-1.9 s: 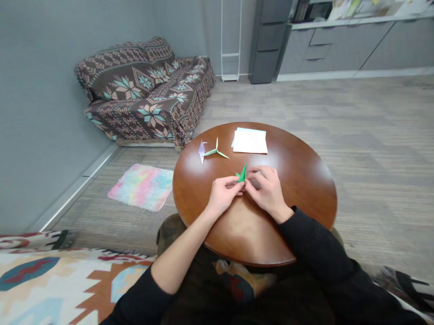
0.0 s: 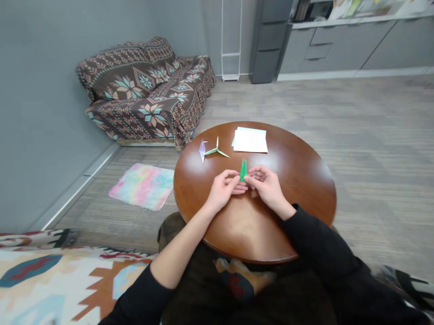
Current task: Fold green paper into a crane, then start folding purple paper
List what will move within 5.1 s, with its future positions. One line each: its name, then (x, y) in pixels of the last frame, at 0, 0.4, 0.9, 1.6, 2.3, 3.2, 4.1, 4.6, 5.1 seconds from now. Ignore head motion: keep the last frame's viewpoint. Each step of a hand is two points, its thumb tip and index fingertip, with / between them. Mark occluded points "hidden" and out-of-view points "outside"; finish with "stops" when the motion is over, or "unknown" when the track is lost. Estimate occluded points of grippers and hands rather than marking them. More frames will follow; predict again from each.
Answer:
green paper crane: (243, 172) (241, 171) (241, 171) (242, 171) (241, 172) (239, 171) (243, 183) (242, 182) (242, 192)
left hand: (244, 177)/(239, 176) (242, 176)/(240, 180) (246, 181)/(242, 184) (246, 181)/(242, 182) (244, 182)/(241, 185) (240, 180)/(238, 186) (243, 181)/(240, 176) (243, 184)/(235, 172) (248, 183)/(246, 188)
right hand: (244, 177)/(250, 174) (242, 177)/(245, 186) (242, 178)/(245, 186) (241, 177)/(245, 185) (242, 179)/(246, 186) (241, 182)/(244, 187) (244, 181)/(245, 178) (242, 182)/(246, 186) (248, 175)/(250, 179)

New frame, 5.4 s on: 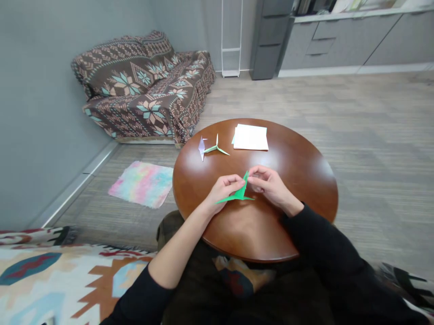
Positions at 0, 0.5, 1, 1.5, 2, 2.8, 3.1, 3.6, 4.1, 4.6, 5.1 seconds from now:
green paper crane: (239, 192) (237, 194) (239, 195) (237, 196) (238, 188) (239, 174) (236, 172) (238, 174) stops
left hand: (248, 182)/(242, 191) (249, 183)/(242, 191) (250, 182)/(244, 188) (249, 182)/(245, 183) (243, 179)/(243, 180) stops

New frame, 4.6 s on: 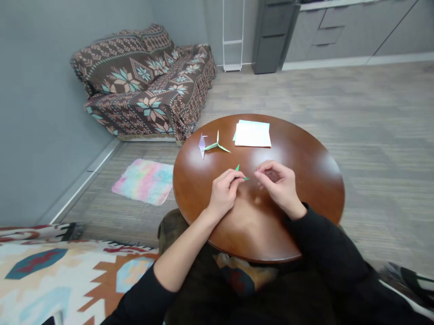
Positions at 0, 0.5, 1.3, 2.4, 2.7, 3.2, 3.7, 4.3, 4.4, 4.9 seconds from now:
green paper crane: (239, 173) (240, 174) (241, 186) (237, 191) (238, 192) (239, 190) (246, 178) (248, 174) (248, 174) (244, 184)
left hand: (243, 178)/(246, 181) (244, 178)/(246, 180) (246, 178)/(245, 180) (247, 178)/(241, 177) (249, 178)/(243, 177) (246, 176)/(241, 175) (239, 172)/(239, 170) (252, 183)/(243, 180) (252, 182)/(243, 180) (248, 179)/(247, 180)
right hand: (253, 175)/(257, 178) (250, 177)/(256, 179) (248, 179)/(252, 184) (251, 176)/(253, 182) (249, 179)/(248, 179) (255, 170)/(258, 174) (249, 172)/(253, 175) (247, 174)/(251, 179) (249, 173)/(251, 179) (247, 175)/(247, 180)

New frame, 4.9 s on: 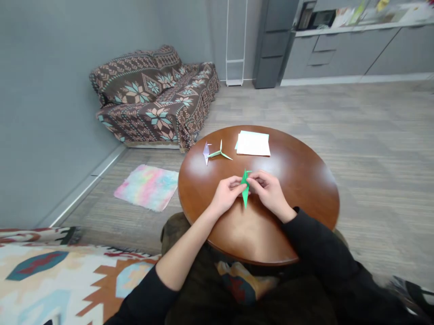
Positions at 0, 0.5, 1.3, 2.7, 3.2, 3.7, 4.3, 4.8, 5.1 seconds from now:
green paper crane: (245, 188) (201, 169) (201, 154) (205, 152) stops
left hand: (249, 183)/(248, 185) (201, 167)/(200, 166) (199, 154)/(201, 152) (231, 167)/(238, 162) (254, 157)/(256, 149) (256, 150)/(253, 145) (250, 144)/(250, 148) (256, 139)/(256, 141) (257, 146)/(254, 144)
right hand: (248, 180)/(248, 184) (243, 181)/(243, 185) (220, 148)/(218, 150) (245, 156)/(245, 150) (273, 140)/(276, 137) (279, 139)/(277, 139) (272, 141)/(276, 142) (268, 140)/(274, 139) (268, 141)/(275, 143)

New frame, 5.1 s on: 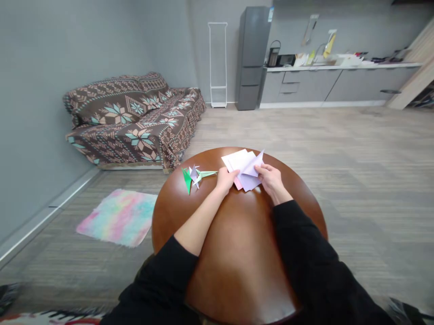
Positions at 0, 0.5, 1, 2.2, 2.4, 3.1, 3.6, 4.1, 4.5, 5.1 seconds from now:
stack of origami paper: (239, 165) (239, 172) hidden (248, 178) stops
purple paper sheet: (253, 166) (251, 174) (242, 186) (239, 220) (236, 225) (235, 229) (235, 222) (234, 222) (237, 226) (242, 225)
left hand: (241, 170)/(239, 167) (230, 162)/(229, 157) (234, 177)/(233, 173) (224, 221)/(231, 208) (215, 223)/(233, 212) (230, 227)/(233, 213) (224, 222)/(229, 211) (228, 222)/(232, 212) (228, 225)/(236, 215) (228, 226)/(234, 217)
right hand: (252, 166)/(259, 167) (254, 165)/(255, 164) (258, 171)/(256, 174) (267, 210)/(259, 210) (261, 199)/(251, 198) (243, 216)/(247, 208) (249, 211)/(253, 209) (258, 206)/(257, 207) (247, 219)/(243, 207) (246, 219)/(236, 205)

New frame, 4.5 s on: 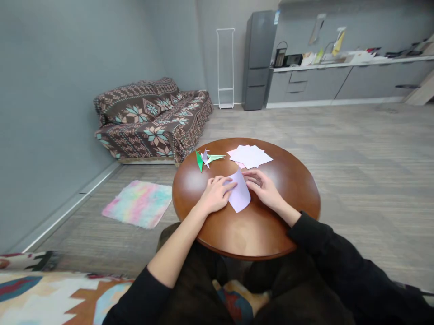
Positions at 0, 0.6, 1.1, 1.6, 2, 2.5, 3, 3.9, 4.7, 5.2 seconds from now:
purple paper sheet: (239, 191) (243, 192) (240, 188) (240, 191) (240, 190) (239, 191) (240, 192) (244, 205) (245, 203) (250, 204)
left hand: (231, 192)/(238, 186) (231, 193)/(237, 187) (233, 192)/(236, 184) (233, 193)/(234, 183) (232, 193)/(233, 180) (231, 193)/(231, 182) (231, 192)/(232, 183) (239, 210)/(241, 199) (238, 209)/(241, 198) (238, 214)/(245, 210)
right hand: (246, 183)/(243, 175) (246, 186)/(238, 177) (249, 188)/(244, 169) (246, 194)/(237, 186) (244, 196)/(234, 188) (244, 196)/(234, 192) (244, 197)/(233, 192) (241, 216)/(241, 202) (244, 210)/(239, 201) (252, 208)/(244, 195)

